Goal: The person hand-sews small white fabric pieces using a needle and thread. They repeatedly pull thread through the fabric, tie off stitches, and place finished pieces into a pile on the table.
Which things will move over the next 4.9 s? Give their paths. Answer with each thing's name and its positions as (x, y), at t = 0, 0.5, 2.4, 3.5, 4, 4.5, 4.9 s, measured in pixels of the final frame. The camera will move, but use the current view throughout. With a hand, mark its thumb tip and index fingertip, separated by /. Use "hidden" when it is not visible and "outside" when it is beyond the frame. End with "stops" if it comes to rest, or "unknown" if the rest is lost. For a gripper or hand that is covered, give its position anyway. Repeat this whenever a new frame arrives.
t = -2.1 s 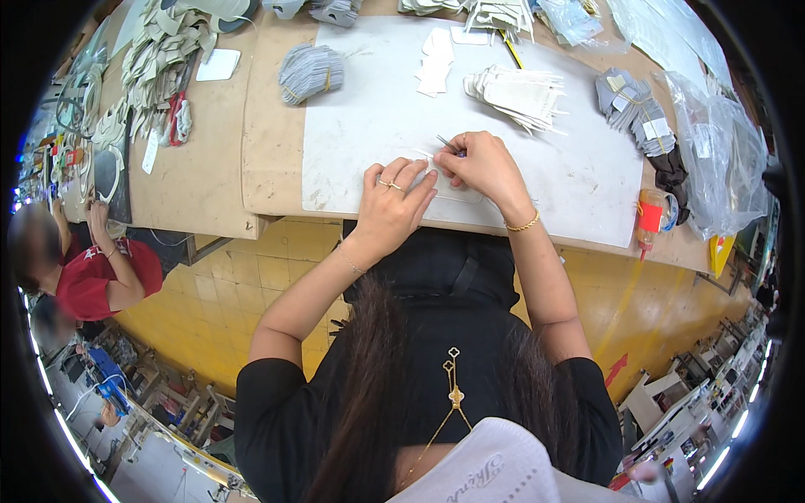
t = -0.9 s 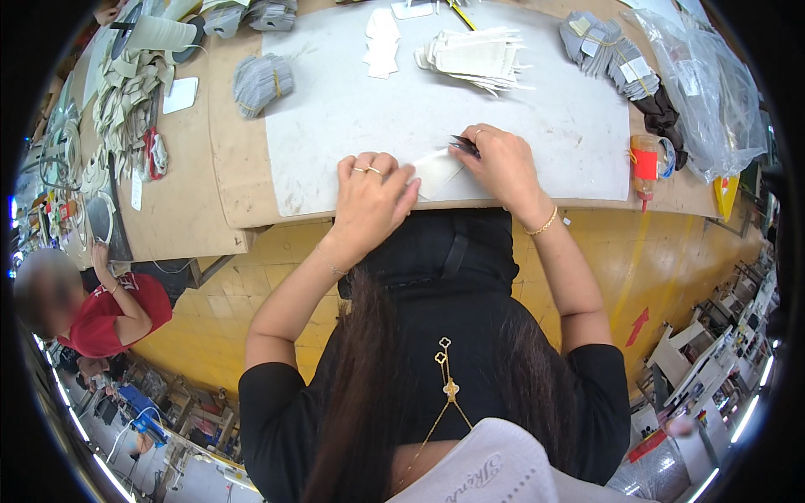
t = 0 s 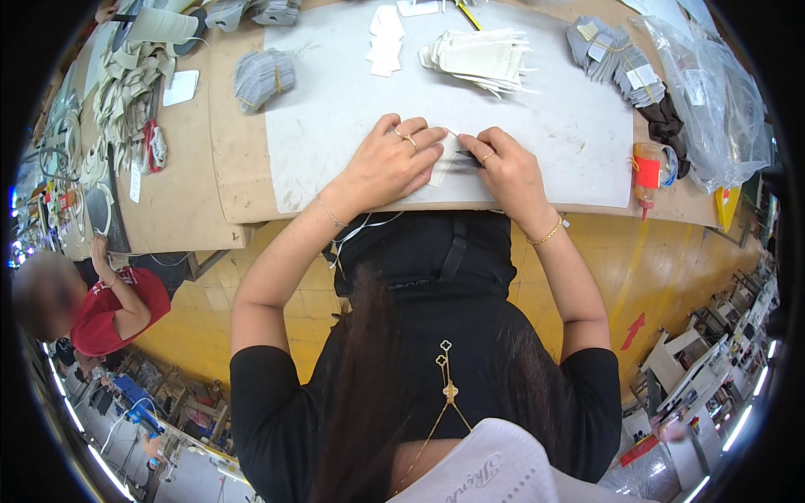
purple thread snips: (468, 158) (478, 151) (426, 147) (496, 158) (459, 170) (531, 148) (553, 146)
white fabric piece: (441, 160) (436, 163) (412, 165) (422, 156) (418, 170) (476, 71) hidden
long thin white tape: (453, 135) (460, 138) (432, 165) (461, 173) (431, 193) (499, 189) (510, 178)
left hand: (427, 165)/(437, 150) (433, 151)/(442, 132) (401, 136)/(415, 110) (410, 145)/(410, 123) (415, 167)/(407, 147) (476, 76)/(459, 45) (460, 84)/(447, 38)
right hand: (483, 158)/(464, 137) (479, 161)/(471, 137) (436, 143)/(426, 125) (481, 165)/(493, 138) (455, 175)/(465, 165) (515, 149)/(527, 142) (540, 134)/(550, 131)

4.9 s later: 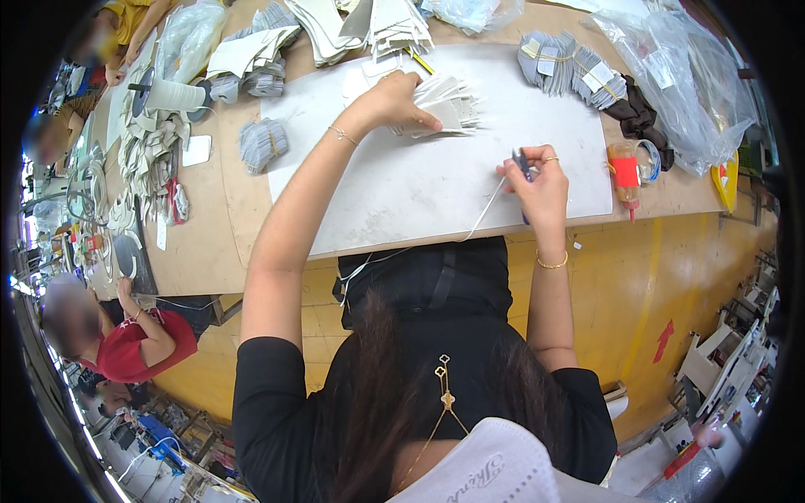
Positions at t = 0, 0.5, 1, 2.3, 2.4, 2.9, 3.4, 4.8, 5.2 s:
purple thread snips: (523, 169) (508, 160) (551, 165) (475, 154) (450, 162) (487, 117) (435, 170) (294, 113) (177, 97)
stack of taped white fabric pieces: (440, 107) (423, 158) (406, 139) (168, 274) stops
long thin white tape: (488, 206) (472, 197) (495, 197) (384, 258) (397, 253) (401, 147) (411, 167) (293, 141) (211, 181)
left hand: (431, 128)/(416, 87) (413, 173)/(400, 119) (414, 152)/(391, 108) (300, 178)/(273, 160) (394, 179)/(376, 145) (399, 175)/(427, 181) (414, 175)/(427, 193) (289, 159)/(314, 164) (129, 162)/(120, 162)
right hand: (508, 159)/(519, 155) (509, 119)/(516, 117) (557, 124)/(558, 123) (453, 110)/(453, 94) (425, 125)/(423, 106) (505, 81)/(488, 69) (403, 149)/(408, 151) (278, 130)/(287, 124) (157, 66)/(159, 73)

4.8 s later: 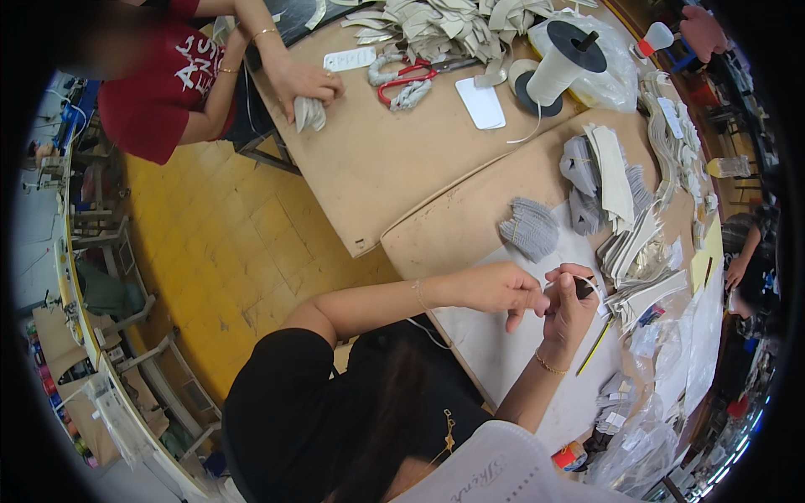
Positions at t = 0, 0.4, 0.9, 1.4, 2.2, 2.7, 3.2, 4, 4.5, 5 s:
purple thread snips: (581, 288) (645, 239) hidden hidden hidden hidden hidden hidden hidden hidden
long thin white tape: (553, 287) (557, 285) (444, 161) (427, 167) stops
left hand: (543, 297)/(534, 308) outside (455, 4)/outside outside outside outside outside (459, 8)/outside outside (459, 3)/outside
right hand: (565, 274)/(563, 268) (682, 220)/(671, 207) (459, 23)/(460, 17) (445, 28)/(439, 16) stops

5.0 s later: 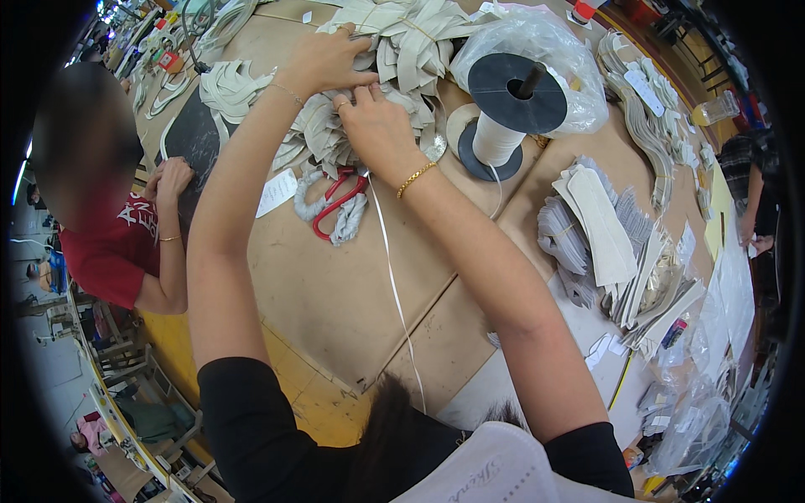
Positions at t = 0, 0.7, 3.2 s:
long thin white tape: (394, 289) (395, 286) (546, 480)
bundle of off-white fabric pieces: hidden (268, 25) (524, 392)
left hand: (359, 63)/(360, 46) (247, 13)/(249, 6) (526, 400)/(530, 358)

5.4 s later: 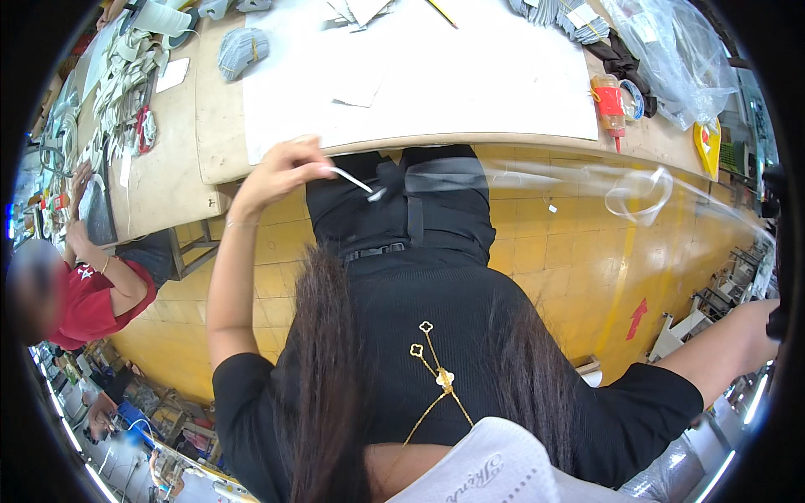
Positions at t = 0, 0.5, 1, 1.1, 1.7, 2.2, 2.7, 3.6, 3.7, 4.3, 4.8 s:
purple thread snips: hidden hidden (747, 182) (742, 183) (667, 156) (425, 62) (409, 69) (441, 74) (456, 79) (442, 81) (447, 88)
long thin white tape: (553, 176) (456, 234) (398, 293) (421, 278) (533, 177) (385, 81) (376, 84) (400, 90) (409, 90) (411, 91) (425, 80)
white fabric piece: (360, 86) (360, 86) (360, 86) (360, 86) (380, 92) (397, 98) (392, 102) (396, 104) (399, 103) (406, 109) (417, 103)
left hand: (329, 172)/(326, 178) (201, 244)/(201, 247) (165, 313)/(165, 308) (196, 287)/(195, 282) (389, 133)/(366, 96) (383, 117)/(380, 94) (377, 119)/(380, 100) (374, 126)/(380, 98) (374, 124)/(380, 91) (381, 125)/(390, 99) (399, 113)/(413, 95)

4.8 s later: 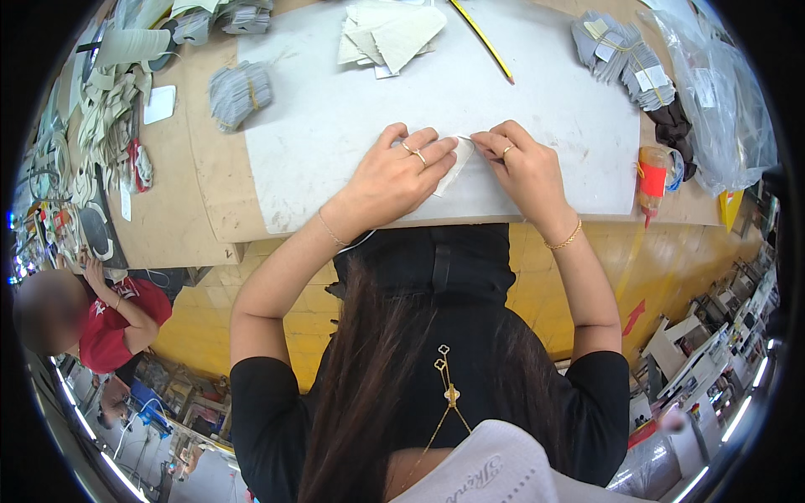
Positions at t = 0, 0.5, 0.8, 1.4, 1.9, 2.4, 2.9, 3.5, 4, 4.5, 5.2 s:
purple thread snips: (488, 152) (480, 177) (484, 165) (478, 143) (477, 136) (472, 166) (467, 197) (464, 195) (469, 200) (484, 187) (507, 168)
long thin white tape: (464, 138) (462, 145) (454, 133) (438, 137) (437, 137) (433, 132) (436, 150) (440, 155) (440, 150) (441, 157) (467, 188)
white fabric piece: (453, 166) (448, 166) (432, 161) (432, 169) (436, 167) (441, 168) (438, 169) (439, 172) (432, 160) (432, 157) (423, 150)
left hand: (432, 174)/(449, 157) (436, 174)/(455, 154) (420, 153)/(434, 134) (414, 165)/(418, 149) (413, 164)/(420, 150) (412, 165)/(421, 151) (415, 164)/(422, 149) (414, 165)/(428, 142) (409, 157)/(413, 128) (412, 168)/(427, 143) (408, 154)/(421, 128)
right hand: (483, 151)/(476, 139) (486, 168)/(472, 140) (484, 156)/(464, 132) (449, 144)/(455, 134) (448, 138)/(465, 144) (446, 133)/(453, 124) (467, 188)/(446, 158) (463, 194)/(449, 165) (462, 195)/(447, 164) (468, 186)/(450, 161) (486, 178)/(493, 156)

